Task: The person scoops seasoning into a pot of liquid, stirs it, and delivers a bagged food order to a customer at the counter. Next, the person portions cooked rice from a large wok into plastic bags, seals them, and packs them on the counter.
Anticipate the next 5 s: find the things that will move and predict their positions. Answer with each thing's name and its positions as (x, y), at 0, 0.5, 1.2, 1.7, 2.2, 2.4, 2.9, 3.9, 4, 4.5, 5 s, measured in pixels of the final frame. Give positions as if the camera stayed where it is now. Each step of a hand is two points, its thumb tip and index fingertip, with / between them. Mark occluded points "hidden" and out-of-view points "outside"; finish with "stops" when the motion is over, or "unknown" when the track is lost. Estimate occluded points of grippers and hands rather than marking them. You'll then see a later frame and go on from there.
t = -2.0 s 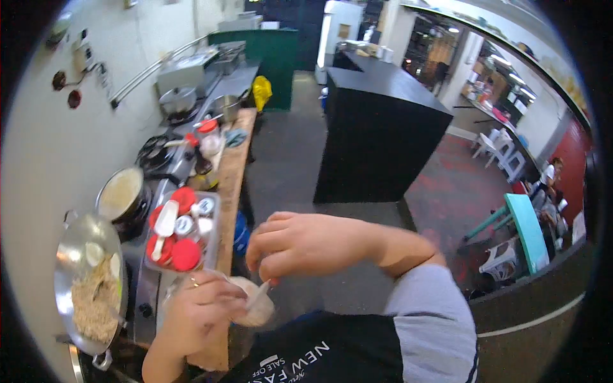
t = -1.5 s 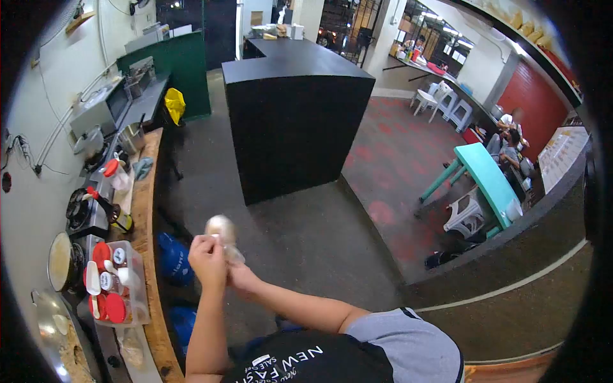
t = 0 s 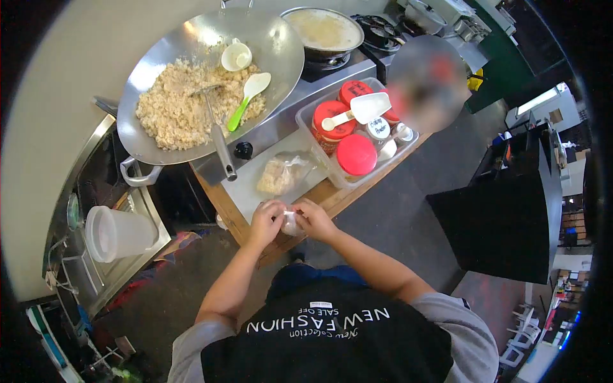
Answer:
small plastic bag of rice: (291, 223) (294, 218) (488, 196) (567, 172) (562, 117) hidden hidden hidden hidden hidden hidden
small plastic bag of rice: (281, 175) (281, 175) (294, 194) (525, 114) (551, 114) (556, 119) (554, 116) hidden hidden hidden hidden
left hand: (282, 215)/(284, 210) (286, 205)/(286, 201) (271, 166)/(273, 166) (529, 96)/(526, 95) (556, 110)/(556, 113) (558, 115)/(559, 117) (550, 107)/(552, 108) (549, 121)/(548, 121) (554, 126)/(553, 127) (560, 141)/(561, 143) (562, 147)/(563, 148)
right hand: (295, 217)/(294, 211) (295, 203)/(297, 201) (495, 200)/(494, 202) (573, 164)/(573, 165) (562, 118)/(563, 116) (559, 114)/(558, 112) (566, 123)/(564, 122) (575, 130)/(574, 130) (574, 131)/(573, 133) (573, 121)/(573, 125) (572, 108)/(572, 108)

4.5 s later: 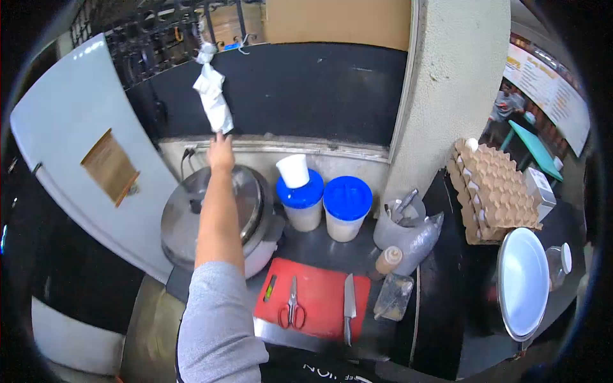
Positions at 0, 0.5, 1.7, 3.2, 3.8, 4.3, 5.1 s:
clear plastic carrier bag: hidden (214, 98) (248, 96) hidden hidden hidden hidden
left hand: (226, 148)/(229, 136) (223, 125)/(224, 120) (218, 121)/(216, 116) unknown

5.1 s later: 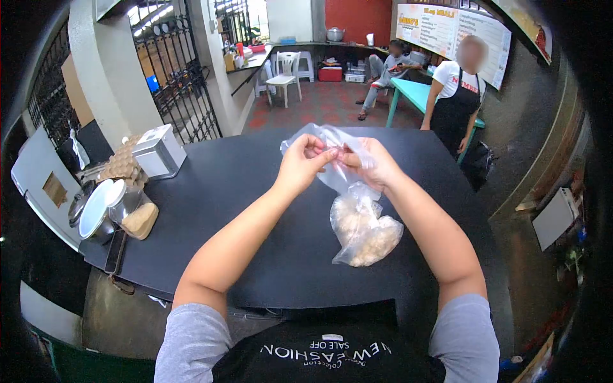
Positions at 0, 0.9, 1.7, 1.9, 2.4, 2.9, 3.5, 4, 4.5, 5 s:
small plastic bag of rice: (352, 216) (352, 216) (352, 216) (352, 216) (352, 216) (342, 223) (297, 189) (296, 191) (294, 193) (291, 195)
small plastic bag of rice: (372, 243) (372, 243) (372, 243) (372, 243) (372, 243) (372, 243) (372, 243) (369, 250) (257, 201) (254, 204)
clear plastic carrier bag: (330, 158) (323, 162) (318, 168) (320, 150) (305, 179) (289, 174) (296, 213) (280, 193) (270, 204) (267, 193)
left hand: (333, 152)/(324, 149) (332, 159)/(330, 153) (313, 154)/(312, 150) (274, 137)/(281, 140) (299, 144)/(299, 131) (261, 190)/(269, 144) (284, 228)/(297, 199) (252, 190)/(260, 159) (242, 185)/(252, 153) (196, 168)/(205, 146)
right hand: (336, 153)/(335, 148) (339, 150)/(338, 155) (334, 156)/(335, 159) (375, 135)/(372, 138) (335, 168)/(339, 162) (346, 234)/(339, 198) (312, 186)/(301, 168) (374, 244)/(364, 231) (266, 200)/(247, 186) (306, 182)/(330, 178)

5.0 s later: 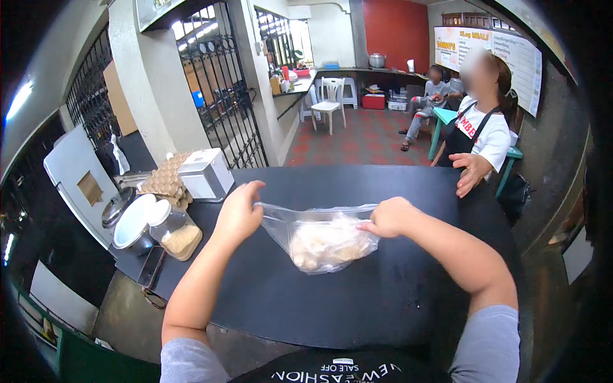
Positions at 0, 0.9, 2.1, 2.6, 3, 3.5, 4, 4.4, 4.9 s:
clear plastic carrier bag: (324, 239) (429, 218) (449, 192) (396, 149) (396, 149) hidden hidden hidden hidden
left hand: (252, 206)/(262, 184) (450, 171)/(449, 123) (401, 216)/(401, 219) (404, 223)/(405, 224) (414, 242)/(416, 242) unknown
right hand: (361, 229)/(382, 224) (437, 185)/(430, 148) (459, 136)/(456, 128) (405, 229)/(401, 224) outside unknown

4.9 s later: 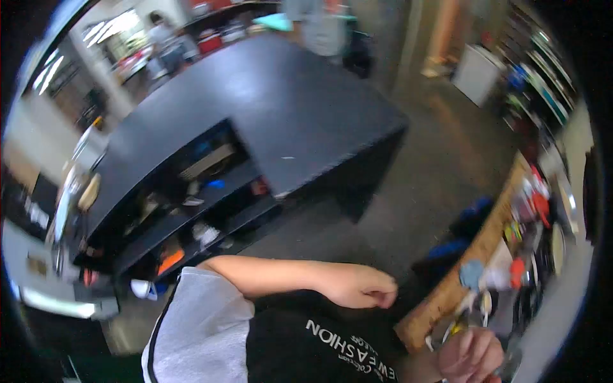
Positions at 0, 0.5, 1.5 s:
left hand: (368, 306)/(370, 308) (184, 344)/(197, 345) (111, 294)/(117, 294)
right hand: outside (259, 295)/(263, 297) (85, 222)/(81, 218)

